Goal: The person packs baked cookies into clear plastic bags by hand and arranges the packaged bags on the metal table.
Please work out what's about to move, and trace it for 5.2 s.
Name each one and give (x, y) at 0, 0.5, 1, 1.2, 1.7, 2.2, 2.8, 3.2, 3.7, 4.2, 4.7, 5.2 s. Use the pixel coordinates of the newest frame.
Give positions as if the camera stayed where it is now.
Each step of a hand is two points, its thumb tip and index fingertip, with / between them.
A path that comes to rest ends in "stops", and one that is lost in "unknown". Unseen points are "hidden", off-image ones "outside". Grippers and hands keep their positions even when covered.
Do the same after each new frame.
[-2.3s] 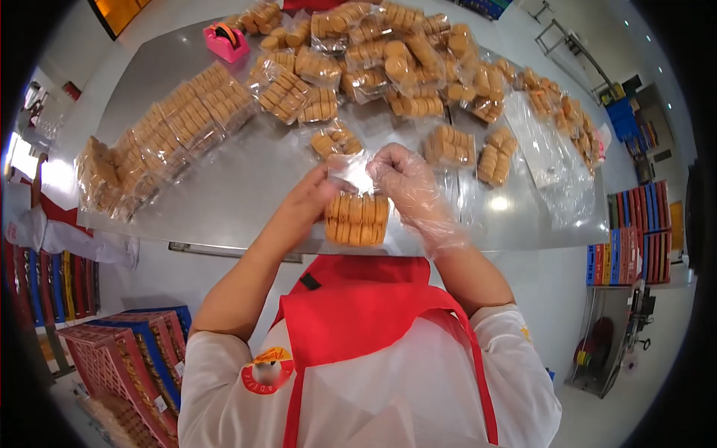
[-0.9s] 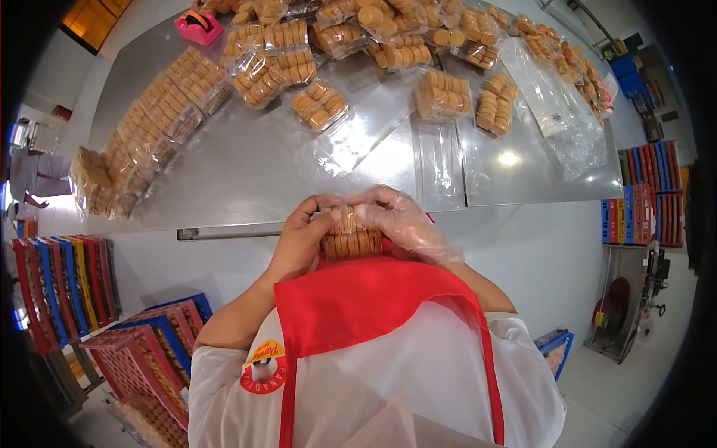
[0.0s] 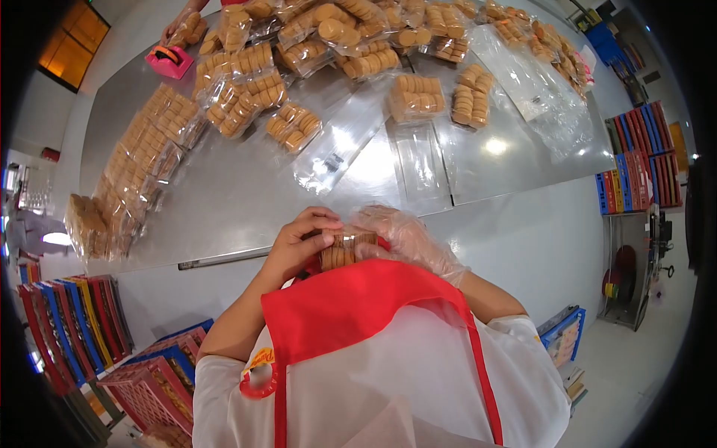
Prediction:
wrapped pack of round cookies: (348, 249) (429, 219) (472, 228) (486, 202) (470, 176) (449, 162) (438, 157) (446, 142) (416, 134) (411, 127) (409, 141) (409, 141)
long clear bag holding cookies: (419, 134) (419, 134) (419, 134) (434, 122) (434, 125) (426, 135) (433, 145) (447, 143) (412, 137) stops
left hand: (330, 240)/(338, 227) (434, 211)/(437, 204) (435, 194)/(444, 181) (461, 178)/(473, 170) (464, 198)/(489, 188) (455, 210)/(481, 187) (479, 219)/(508, 193) (475, 227)/(487, 214) (404, 200)/(398, 191) (389, 200)/(391, 205) (228, 112)/(217, 120) (231, 95)/(207, 92)
right hand: (365, 243)/(353, 217) (424, 245)/(441, 191) (489, 243)/(488, 209) (496, 223)/(515, 189) (482, 187)/(471, 170) (473, 175)/(463, 161) (450, 180)/(446, 163) (466, 146)/(467, 124) (399, 158)/(405, 125) (391, 158)/(394, 137) (393, 200)/(398, 204) (393, 202)/(398, 207)

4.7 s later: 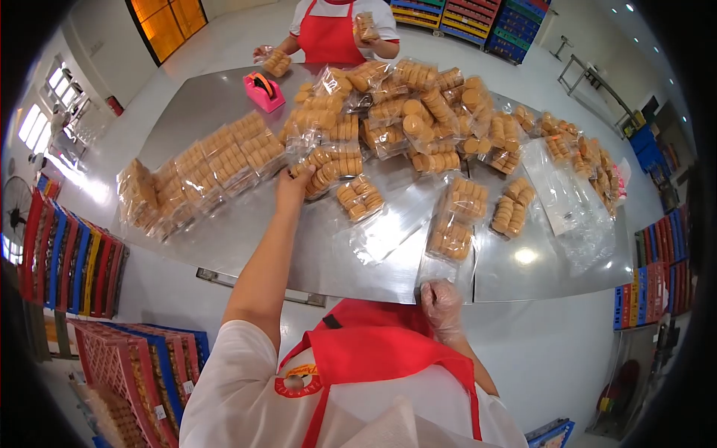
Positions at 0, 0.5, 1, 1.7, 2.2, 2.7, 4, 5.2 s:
long clear bag holding cookies: (453, 227) (453, 227) (453, 227) (453, 227) (453, 227) (453, 227) (466, 239) (462, 237)
wrapped pack of round cookies: (305, 128) (305, 129) (329, 127) (385, 310) (379, 315) (375, 318) (458, 303) (469, 261)
left hand: (310, 165)/(296, 167) (318, 152)/(299, 140) (322, 109)/(325, 99) (383, 283)/(381, 277) (372, 289)/(373, 290) (361, 298)/(369, 298) (454, 295)/(476, 285) (471, 311)/(492, 297)
right hand: (425, 284)/(428, 289) (425, 286)/(427, 291) (426, 290)/(430, 295) (407, 277)/(397, 278) (396, 291)/(387, 287) (399, 306)/(376, 308) (474, 305)/(474, 281) (494, 287)/(481, 273)

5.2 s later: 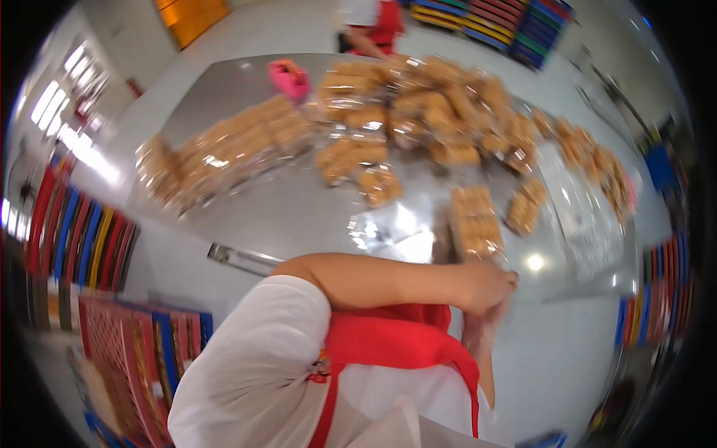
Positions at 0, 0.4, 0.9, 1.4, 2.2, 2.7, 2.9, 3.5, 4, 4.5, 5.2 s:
wrapped pack of round cookies: (477, 228) (473, 213) (320, 168) (195, 145) hidden hidden hidden hidden hidden hidden hidden
long clear bag holding cookies: (477, 228) (474, 218) (318, 180) (195, 148) (190, 144) stops
wrapped pack of round cookies: (483, 252) (480, 235) (315, 200) (202, 165) hidden hidden hidden hidden hidden hidden hidden
long clear plastic bag: (407, 220) (407, 220) (407, 220) (407, 220) (407, 220) (432, 211) (436, 217) (422, 233) (419, 252) (430, 250) (434, 233)
left hand: (482, 300)/(503, 289) (462, 236)/(452, 220) (299, 176)/(294, 161) (192, 151)/(186, 142) (421, 229)/(426, 216) (432, 234)/(429, 231) (432, 231)/(428, 230) (411, 191)/(414, 208) (403, 197)/(404, 224) (428, 231)/(433, 236) (428, 258)/(430, 250)
right hand: (506, 278)/(494, 264) (506, 245)/(494, 248) (330, 276)/(321, 254) (470, 241)/(463, 244) (480, 233)/(479, 235) (479, 234)/(477, 238) (478, 234)/(477, 237) (434, 226)/(437, 228) (417, 247)/(416, 250) (449, 228)/(448, 217) (432, 246)/(444, 206)

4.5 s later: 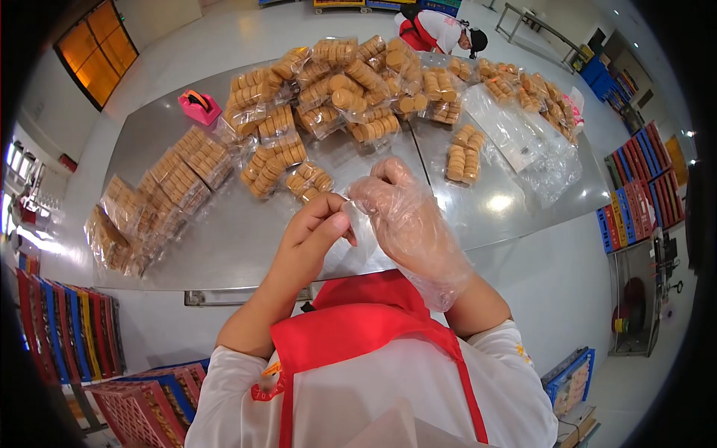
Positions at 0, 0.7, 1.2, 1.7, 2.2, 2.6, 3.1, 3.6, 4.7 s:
long clear plastic bag: (358, 233) (359, 214) (352, 216) (389, 207) (375, 209) (361, 227) (399, 204) (413, 201) (413, 201)
wrapped pack of round cookies: (463, 165) (463, 165) (463, 165) (463, 165) (463, 165) (463, 165) (463, 165) (468, 168) (479, 219)
left hand: (340, 218)/(352, 220) (357, 242)/(356, 234) (320, 217)/(330, 216) (369, 234)/(403, 195) (309, 167)/(303, 165) (285, 167)/(284, 166) (379, 160)/(380, 147) (462, 174)/(474, 146) (425, 218)/(431, 180)
right hand: (366, 206)/(361, 196) (354, 230)/(353, 187) (381, 218)/(379, 224) (380, 235)/(368, 216) (343, 220)/(353, 155) (401, 292)/(389, 220) (423, 222)/(429, 200) (474, 268)/(474, 264) (491, 211)/(494, 208)

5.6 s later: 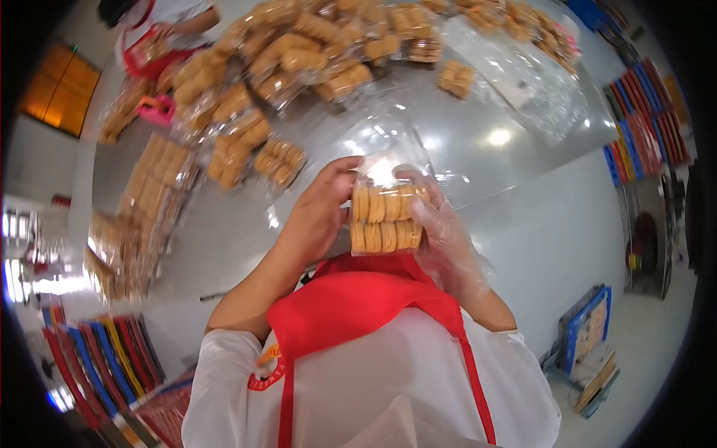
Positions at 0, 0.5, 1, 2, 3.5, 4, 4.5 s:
long clear plastic bag: (398, 140) (398, 140) (398, 140) (398, 140) (448, 108) (460, 112) (474, 160)
wrapped pack of round cookies: (387, 218) (342, 265) (344, 285) (355, 274) (484, 204) (482, 167) (476, 116)
left hand: (350, 180)/(363, 164) (320, 245)/(319, 244) (322, 276)/(328, 269) (335, 263)/(342, 254) (468, 162)/(504, 141) (477, 206)/(510, 178) (478, 269)/(509, 252)
right hand: (413, 198)/(403, 174) (343, 235)/(346, 243) (351, 264)/(338, 267) (362, 282)/(347, 252) (478, 228)/(513, 183) (499, 185)/(489, 167) (507, 154)/(499, 127)

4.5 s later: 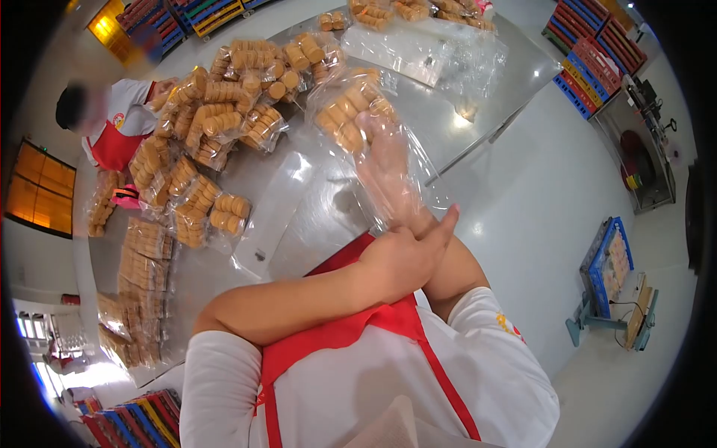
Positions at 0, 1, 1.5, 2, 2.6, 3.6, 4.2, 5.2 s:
long clear plastic bag: (375, 151) (337, 156) (339, 159) (328, 166) stops
wrapped pack of round cookies: (353, 112) (321, 145) (333, 142) (312, 138) stops
wrapped pack of round cookies: (363, 84) (363, 84) (363, 84) (363, 84) (363, 84) (308, 282) (309, 299) (301, 292)
left hand: (412, 252)/(440, 224) (326, 187)/(341, 178) (361, 204)/(366, 205) (333, 204)/(338, 208) (333, 211)/(339, 218) (271, 278)/(267, 264) (274, 296)/(273, 286) (282, 277)/(285, 270)
right hand: (375, 132)/(369, 112) (316, 161)/(299, 137) (320, 158)/(309, 141) (310, 165)/(298, 150) (389, 82)/(387, 88) (269, 255)/(273, 258) (284, 282)/(281, 285) (291, 308)/(269, 273)

